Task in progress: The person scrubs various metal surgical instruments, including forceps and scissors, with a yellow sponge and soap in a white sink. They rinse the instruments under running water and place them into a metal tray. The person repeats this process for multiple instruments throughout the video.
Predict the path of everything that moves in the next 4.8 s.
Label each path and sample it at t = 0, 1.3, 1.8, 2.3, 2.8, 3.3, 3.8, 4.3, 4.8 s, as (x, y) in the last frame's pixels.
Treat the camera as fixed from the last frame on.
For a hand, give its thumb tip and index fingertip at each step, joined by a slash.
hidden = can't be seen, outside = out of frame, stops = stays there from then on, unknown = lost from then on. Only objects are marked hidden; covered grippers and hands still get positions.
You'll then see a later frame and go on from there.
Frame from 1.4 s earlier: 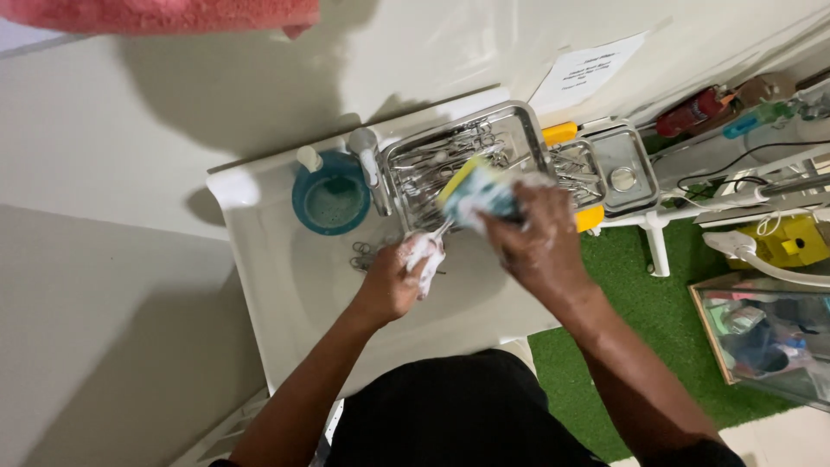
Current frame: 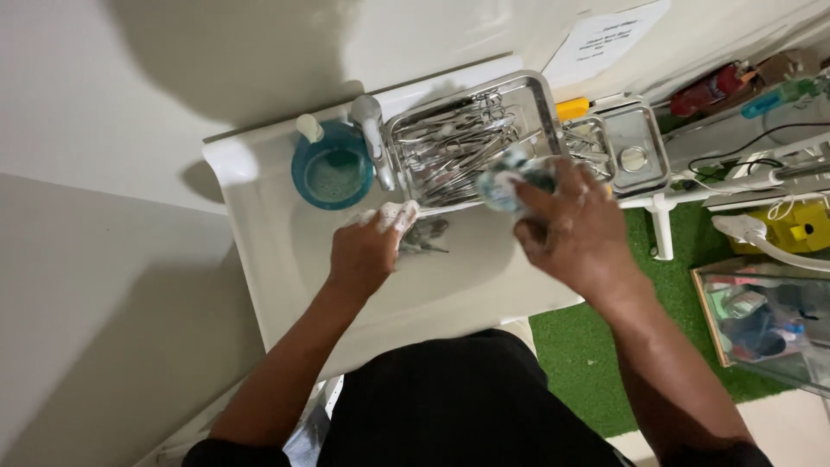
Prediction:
yellow and green sponge: (514, 182) (492, 198) (514, 168) (478, 203) (544, 152) (517, 201) (522, 206) (554, 199) (559, 197)
steel forceps: (405, 221) (454, 215) (450, 210) (437, 236) (423, 226) (398, 245) hidden hidden hidden
left hand: (399, 229)/(416, 206) (454, 218)/(459, 197) (446, 233)/(453, 206) (447, 249)/(456, 236) (407, 251)/(410, 236) (379, 254)/(380, 250) (446, 201)/(443, 188) (448, 190)/(451, 179) (445, 179)/(444, 178)
right hand: (519, 223)/(507, 193) (501, 232)/(502, 188) (515, 213)/(515, 174) (489, 243)/(484, 208) (543, 197)/(549, 154) (530, 235)/(532, 195) (532, 230)/(535, 204) (561, 222)/(566, 189) (563, 220)/(573, 189)

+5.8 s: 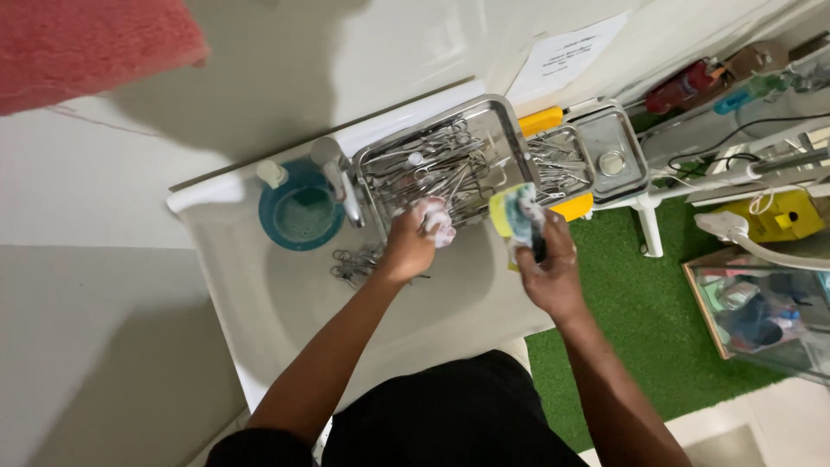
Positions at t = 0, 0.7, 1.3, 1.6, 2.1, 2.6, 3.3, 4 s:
yellow and green sponge: (516, 215) (440, 227) (501, 195) (502, 170) (485, 197) (496, 187) (429, 234) (507, 217)
long steel forceps: (447, 198) (411, 252) (437, 236) (436, 237) (425, 242) (421, 229) (384, 209) (399, 216)
left hand: (440, 224)/(445, 208) (417, 262)/(421, 244) (429, 267)/(433, 244) (425, 266)/(432, 246) (423, 260)/(420, 239) (402, 256)/(414, 230) (414, 240)/(413, 223) (384, 239)/(373, 215)
right hand: (522, 245)/(523, 214) (460, 245)/(449, 236) (504, 231)/(505, 206) (497, 213)/(494, 201) (500, 236)/(490, 207) (496, 237)/(487, 221) (458, 275)/(443, 233) (499, 246)/(518, 195)

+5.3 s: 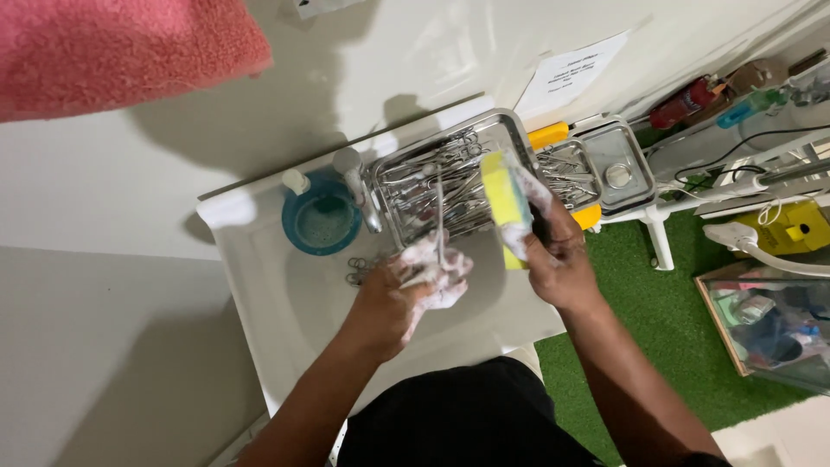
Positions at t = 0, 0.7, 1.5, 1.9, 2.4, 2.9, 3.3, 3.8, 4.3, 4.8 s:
yellow and green sponge: (508, 205) (511, 170) (480, 190) (486, 190) (462, 218) (447, 254) (565, 171) (534, 165) (520, 167) (470, 214)
long steel forceps: (440, 231) (452, 238) (454, 251) (462, 254) (448, 252) (450, 205) (472, 245) (469, 238) (455, 227) (452, 253)
left hand: (439, 278)/(447, 240) (435, 288)/(446, 257) (439, 288)/(443, 265) (451, 297)/(461, 274) (447, 292)/(443, 280) (433, 297)/(441, 283) (443, 315)/(463, 279) (460, 272)/(458, 251) (442, 266)/(450, 249) (439, 285)/(445, 259)
right hand: (511, 232)/(518, 175) (505, 213)/(505, 210) (488, 238)/(487, 227) (491, 241)/(488, 225) (475, 251)/(471, 242) (471, 284)/(464, 269) (572, 202)/(573, 108) (542, 188)/(535, 127) (506, 223)/(525, 165) (481, 249)/(480, 229)

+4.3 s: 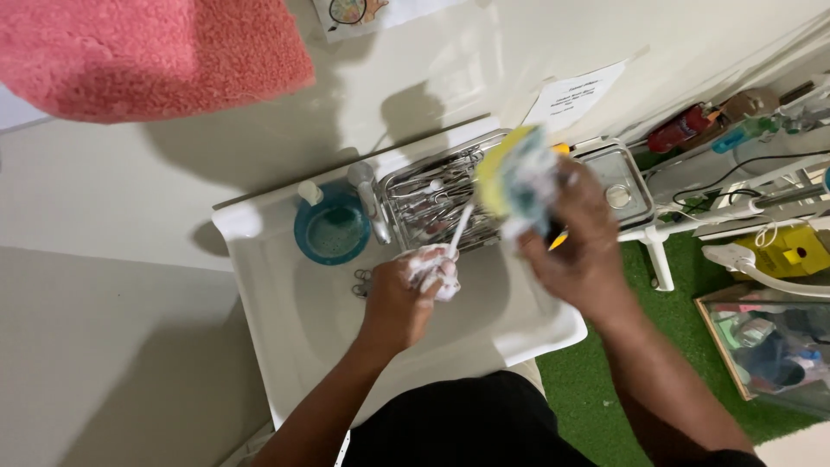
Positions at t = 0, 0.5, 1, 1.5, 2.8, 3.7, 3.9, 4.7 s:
yellow and green sponge: (519, 179) (471, 224) (573, 170) (495, 233) (481, 209) (484, 237) (476, 265) (508, 260)
long steel forceps: (456, 237) (453, 263) (462, 237) (457, 255) (445, 259) (441, 260) (455, 226) (445, 273)
left hand: (444, 275)/(452, 258) (440, 293)/(446, 268) (440, 296)/(449, 267) (445, 292)/(452, 265) (436, 289)/(437, 268) (440, 285)/(446, 264) (426, 288)/(429, 274) (432, 290)/(445, 280)
right hand: (506, 232)/(524, 177) (481, 258)/(480, 238) (587, 184)/(571, 124) (501, 237)/(516, 180) (479, 262)/(468, 219) (486, 275)/(486, 212) (488, 297)/(474, 248) (534, 279)/(510, 232)

